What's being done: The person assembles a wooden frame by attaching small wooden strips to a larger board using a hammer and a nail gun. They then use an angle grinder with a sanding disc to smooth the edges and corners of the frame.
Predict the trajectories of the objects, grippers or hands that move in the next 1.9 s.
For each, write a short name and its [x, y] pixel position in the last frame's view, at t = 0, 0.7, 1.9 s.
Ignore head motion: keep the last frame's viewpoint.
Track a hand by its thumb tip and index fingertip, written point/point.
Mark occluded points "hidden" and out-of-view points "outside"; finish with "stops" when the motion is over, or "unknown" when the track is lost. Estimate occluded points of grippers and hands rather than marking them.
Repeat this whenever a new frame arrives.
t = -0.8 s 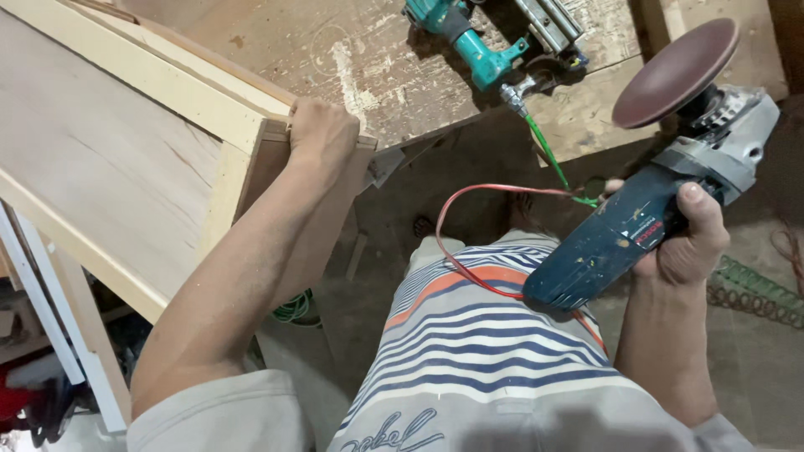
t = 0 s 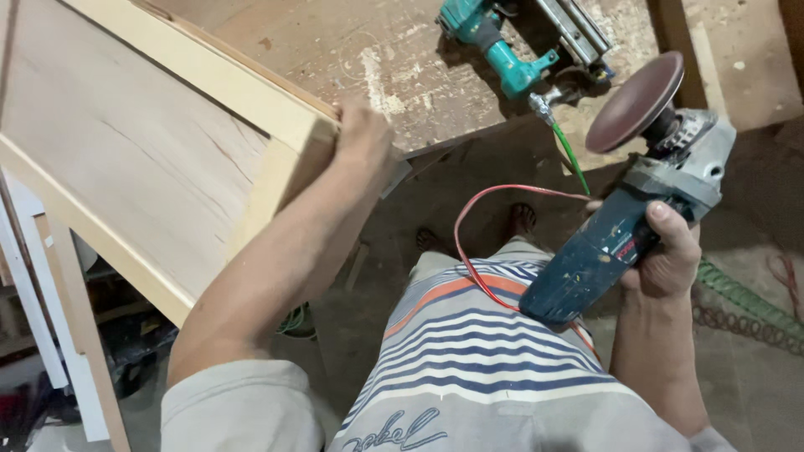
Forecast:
angle grinder with sanding disc: [638, 211] [616, 180] [358, 290]
wooden box frame with plywood panel: [138, 144] [156, 124] [106, 192]
left hand: [381, 149]/[357, 149] [323, 209]/[292, 145] [265, 132]/[264, 137]
right hand: [651, 209]/[625, 186] [613, 183]/[631, 141] [361, 280]/[391, 255]

